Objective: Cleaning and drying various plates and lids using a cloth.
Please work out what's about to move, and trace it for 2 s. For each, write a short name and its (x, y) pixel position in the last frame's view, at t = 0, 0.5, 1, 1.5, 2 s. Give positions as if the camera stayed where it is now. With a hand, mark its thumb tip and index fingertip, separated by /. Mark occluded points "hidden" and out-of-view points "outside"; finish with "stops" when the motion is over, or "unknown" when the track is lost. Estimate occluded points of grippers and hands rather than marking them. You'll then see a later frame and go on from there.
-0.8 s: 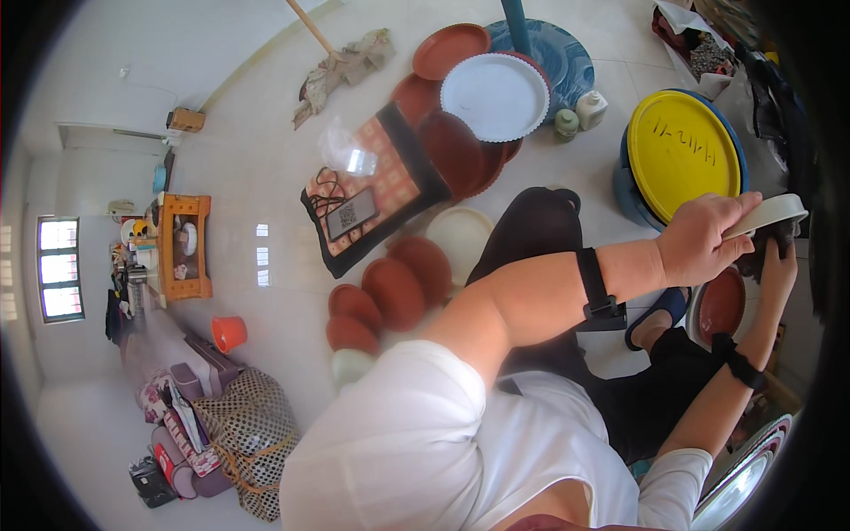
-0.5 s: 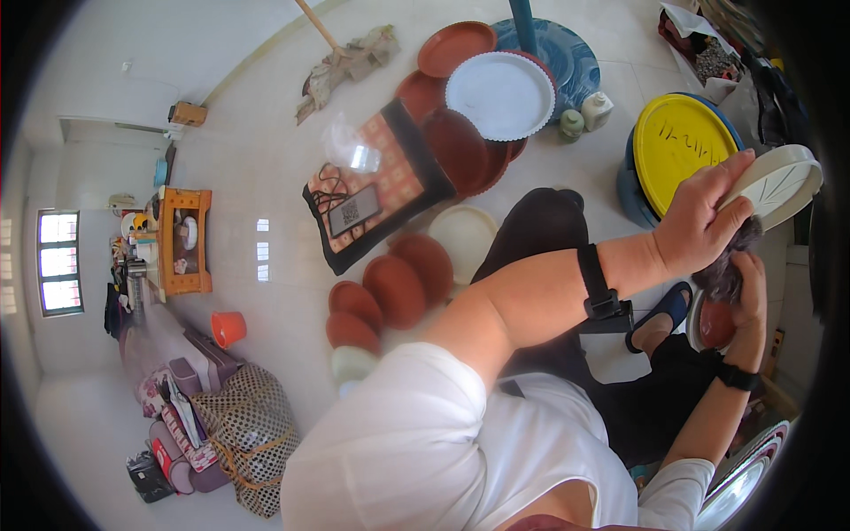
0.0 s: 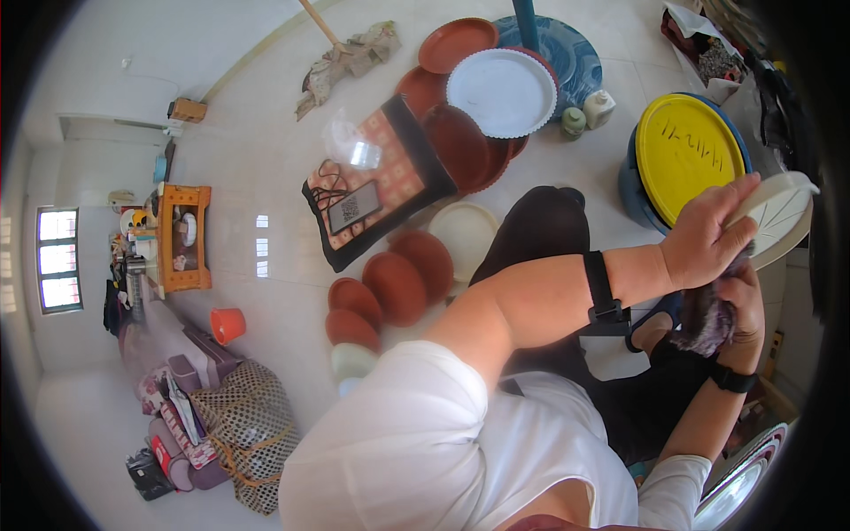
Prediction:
small cream plastic saucer: (772, 216) (772, 206) (751, 177) (721, 145) (738, 162)
dark gray-purple cloth: (708, 312) (778, 259) hidden hidden hidden
left hand: (753, 228)/(746, 174) (761, 238)/(761, 185) (757, 231)/(737, 177) (734, 173)/(703, 126) (742, 205)/(719, 153)
right hand: (722, 282)/(711, 256) (774, 254)/(770, 244) (759, 230)/(762, 205) (722, 287)/(723, 265) (764, 243)/(766, 223)

